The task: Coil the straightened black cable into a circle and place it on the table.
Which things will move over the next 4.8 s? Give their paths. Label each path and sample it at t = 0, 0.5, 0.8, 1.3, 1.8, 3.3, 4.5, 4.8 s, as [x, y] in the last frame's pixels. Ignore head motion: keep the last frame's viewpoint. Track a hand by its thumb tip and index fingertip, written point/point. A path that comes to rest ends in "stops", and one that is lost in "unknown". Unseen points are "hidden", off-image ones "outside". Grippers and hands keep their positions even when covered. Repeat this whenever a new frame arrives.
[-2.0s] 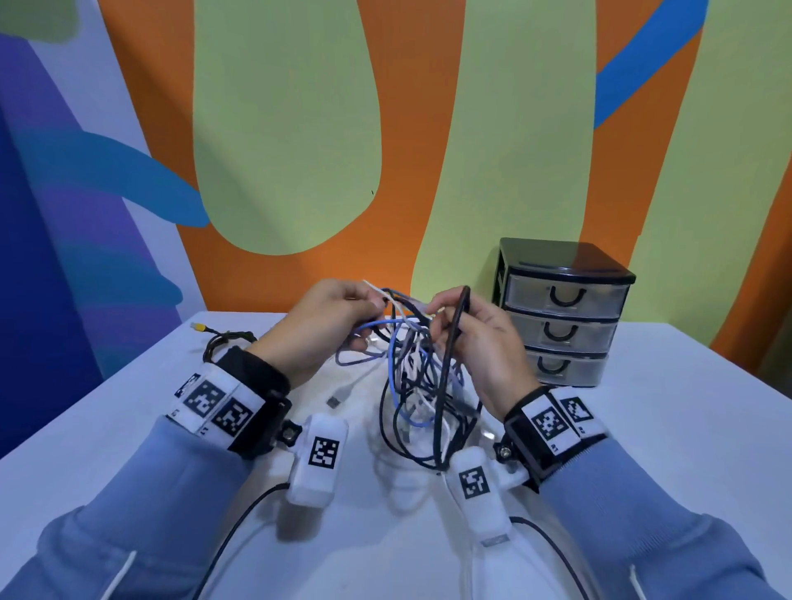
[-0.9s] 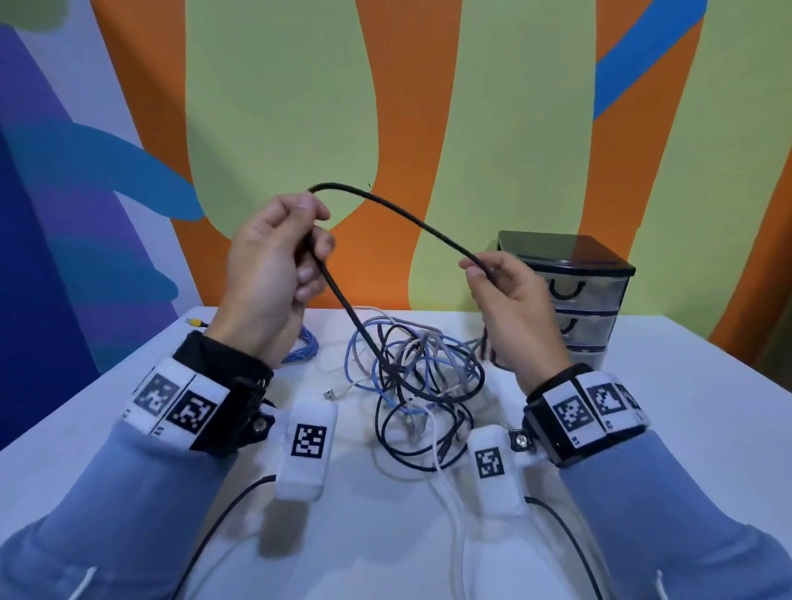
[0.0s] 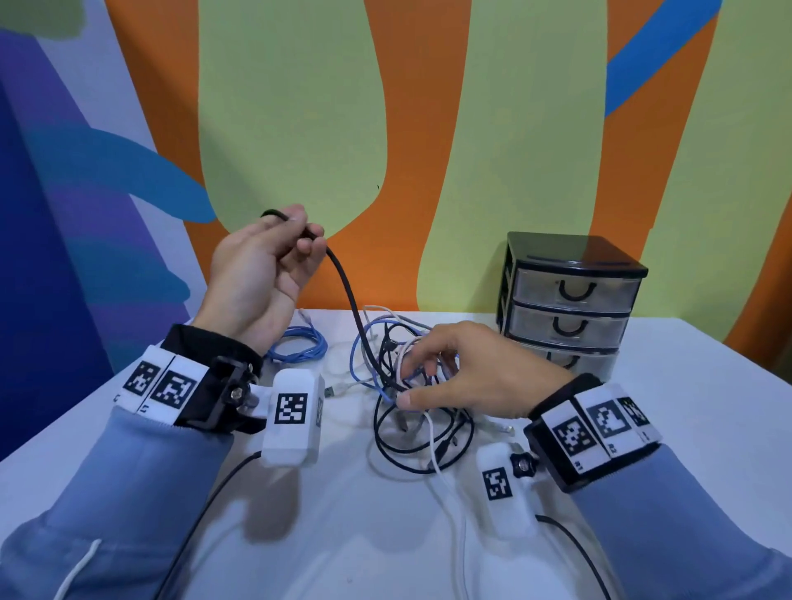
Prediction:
thick black braided cable: [339, 270] [414, 218] [409, 259] [389, 222] [346, 171] [488, 333] [455, 314] [429, 293]
tangle of blue, black and white cables: [411, 386] [438, 396] stops
left hand: [304, 219]/[308, 217] [331, 268]/[325, 280] [400, 223]/[409, 203] [321, 160]/[337, 204] [211, 149]/[247, 192] [495, 363]/[461, 380] [439, 313]/[425, 320] [382, 244]/[382, 241]
right hand: [397, 398]/[403, 380] [481, 245]/[472, 242] [437, 270]/[424, 268] [442, 302]/[433, 312] [461, 288]/[456, 291] [481, 240]/[445, 246] [442, 280]/[414, 290] [453, 271]/[472, 306]

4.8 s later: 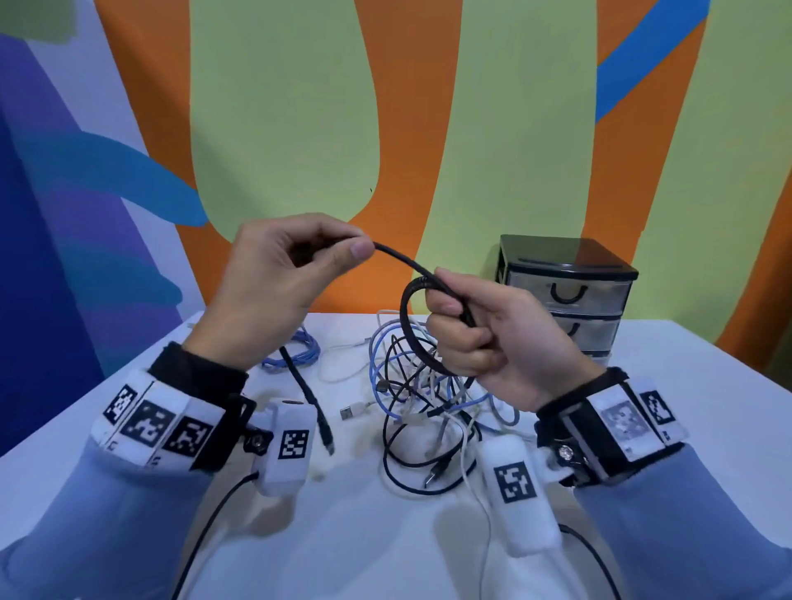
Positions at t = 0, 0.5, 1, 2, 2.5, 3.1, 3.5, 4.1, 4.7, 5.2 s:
thick black braided cable: [418, 297] [426, 300] [425, 303] [450, 286] [441, 272] [429, 290] [421, 302] [443, 287] [456, 248] [439, 265]
left hand: [370, 247]/[371, 244] [390, 298]/[418, 305] [416, 327]/[421, 321] [386, 277]/[407, 261] [402, 276]/[406, 272] [399, 273]/[403, 240] [429, 310]/[436, 307] [431, 285]/[424, 278] [375, 257]/[380, 249] [414, 281]/[406, 253]
right hand: [442, 275]/[461, 310] [460, 253]/[468, 290] [451, 259]/[436, 292] [490, 243]/[481, 281] [487, 236]/[486, 262] [465, 251]/[453, 299] [448, 258]/[444, 311] [479, 246]/[473, 299] [503, 230]/[485, 257] [478, 254]/[461, 290]

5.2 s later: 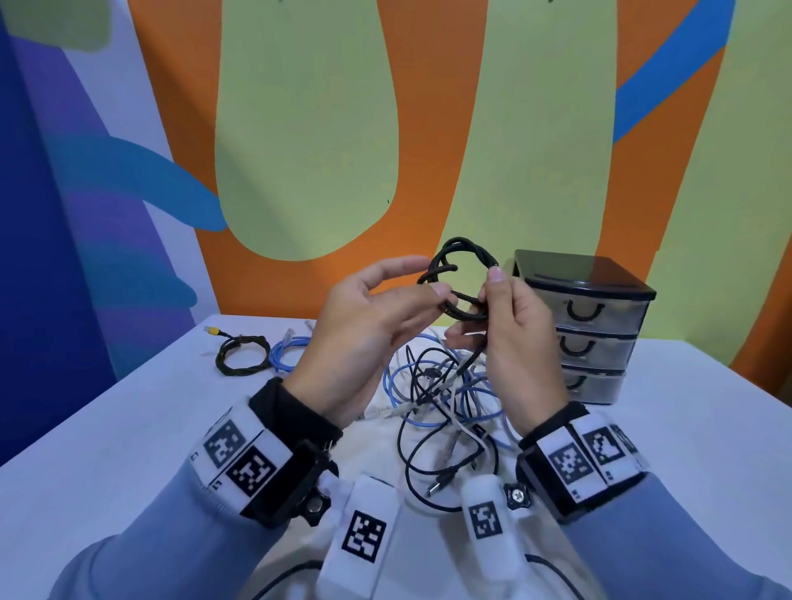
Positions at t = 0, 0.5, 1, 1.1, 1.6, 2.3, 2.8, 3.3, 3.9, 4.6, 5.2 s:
thick black braided cable: [460, 280] [432, 283] [426, 284] [425, 285] [431, 303] [444, 303] [465, 291] [479, 281] [453, 328] [432, 334] [460, 309]
left hand: [436, 294]/[428, 266] [420, 286]/[401, 248] [393, 292]/[407, 245] [387, 291]/[406, 246] [422, 301]/[413, 246] [462, 348]/[448, 273] [411, 317]/[422, 250] [405, 308]/[423, 283] [431, 313]/[461, 283] [410, 269]/[405, 256] [392, 254]/[411, 245]
right hand: [499, 270]/[481, 304] [472, 279]/[443, 306] [464, 282]/[449, 305] [469, 286]/[456, 301] [468, 273]/[451, 300] [486, 271]/[463, 290] [513, 264]/[480, 271] [525, 260]/[516, 272] [472, 264]/[430, 314] [457, 291]/[421, 316] [486, 255]/[485, 294]

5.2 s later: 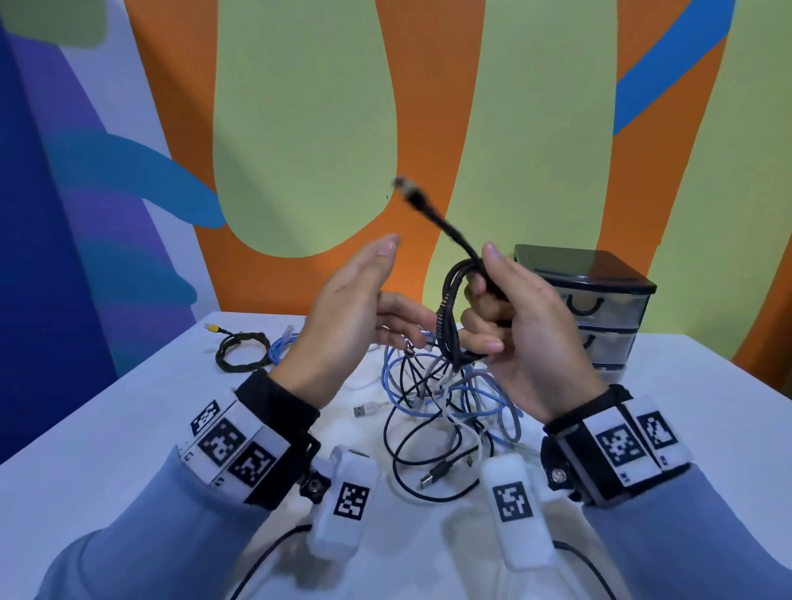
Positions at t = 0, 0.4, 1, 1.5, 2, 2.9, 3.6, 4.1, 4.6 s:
thick black braided cable: [458, 303] [481, 287] [477, 305] [451, 320] [420, 340] [419, 357] [446, 353] [436, 315] [443, 324]
left hand: [389, 249]/[408, 240] [405, 257]/[407, 269] [433, 313]/[449, 297] [446, 338]/[434, 310] [423, 335]/[411, 334] [390, 274]/[397, 254] [445, 322]/[423, 252] [409, 277]/[430, 307] [433, 299]/[451, 287]
right hand: [484, 249]/[483, 289] [522, 236]/[512, 274] [499, 269]/[489, 303] [469, 272]/[467, 310] [423, 303]/[430, 349] [411, 312]/[428, 350] [438, 294]/[429, 307] [472, 279]/[418, 264] [436, 311]/[444, 279]

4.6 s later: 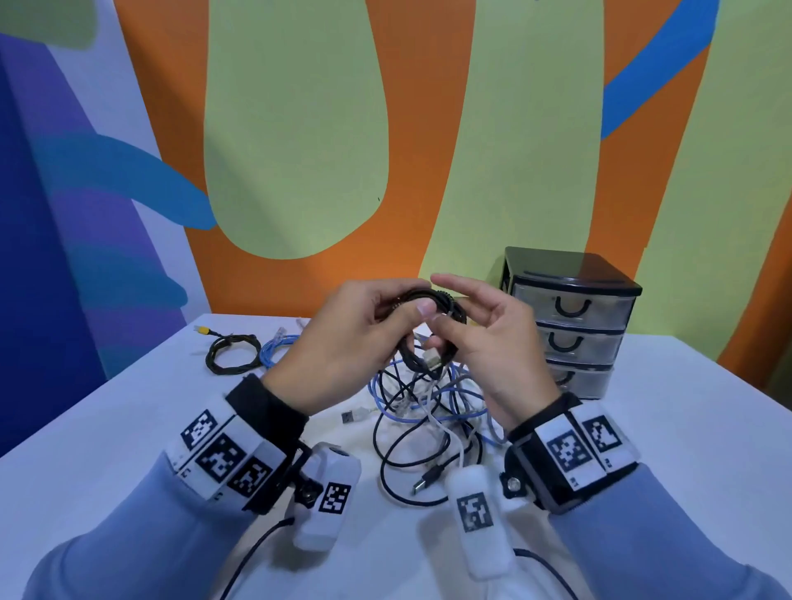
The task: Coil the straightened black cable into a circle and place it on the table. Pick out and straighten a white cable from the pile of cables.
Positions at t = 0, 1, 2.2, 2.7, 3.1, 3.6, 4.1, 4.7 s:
thick black braided cable: [429, 327] [387, 301] [169, 435] stops
white USB cable: hidden hidden [428, 310] [445, 261] [429, 291] [428, 294] [332, 275] [343, 227]
tangle of blue, black and white cables: [428, 414] [428, 414] [442, 416] [464, 399] [446, 409] [434, 423] [435, 417] [428, 415]
left hand: [423, 301]/[440, 289] [373, 280]/[365, 275] [220, 323]/[196, 322] [428, 270]/[430, 266] [419, 280]/[423, 274] [413, 285]/[425, 276] [306, 216]/[314, 219] [358, 233]/[368, 224]
right hand: [427, 312]/[434, 281] [431, 286]/[414, 312] [431, 321]/[430, 340] [464, 275]/[443, 277] [432, 295]/[431, 327] [418, 301]/[417, 329] [429, 320]/[427, 340] [415, 393]/[401, 345]

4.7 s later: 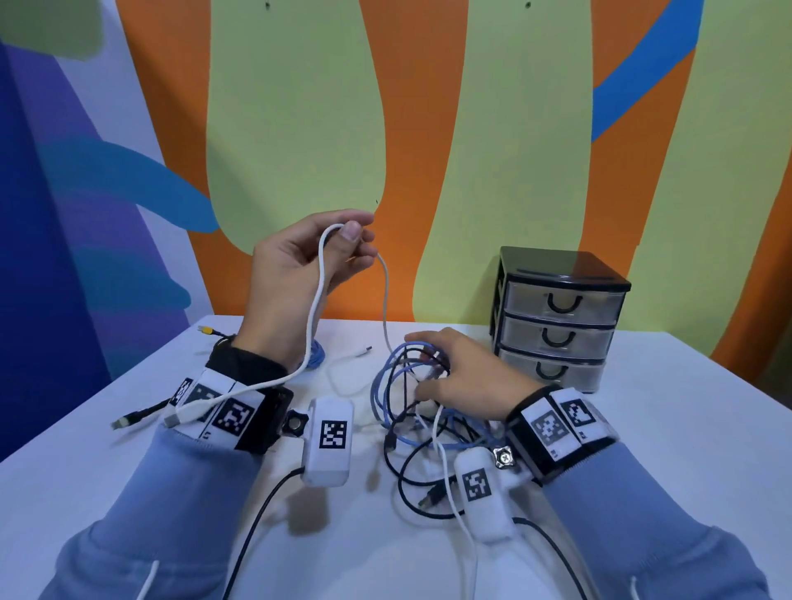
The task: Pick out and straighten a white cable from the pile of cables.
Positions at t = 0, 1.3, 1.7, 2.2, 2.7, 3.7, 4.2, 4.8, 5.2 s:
white USB cable: [340, 228] [351, 258] [349, 264] [380, 281] [412, 350] [381, 245] [383, 262] [371, 249] [419, 277]
tangle of blue, black and white cables: [423, 406] [458, 379] [446, 406] [448, 387] [458, 387] [450, 353] [469, 324] [437, 383] [437, 383]
left hand: [355, 233]/[365, 224] [281, 212]/[309, 240] [271, 217]/[295, 241] [359, 293]/[398, 259] [419, 333]/[417, 346] [326, 209]/[328, 217] [320, 258]/[321, 256] [366, 264]/[381, 285] [401, 315]/[418, 320]
right hand: [412, 388]/[399, 342] [462, 343]/[443, 346] [442, 384]/[433, 378] [437, 359]/[433, 345] [437, 342]/[433, 334] [493, 317]/[462, 309] [529, 307]/[507, 284] [411, 322]/[399, 279] [451, 262]/[434, 303]

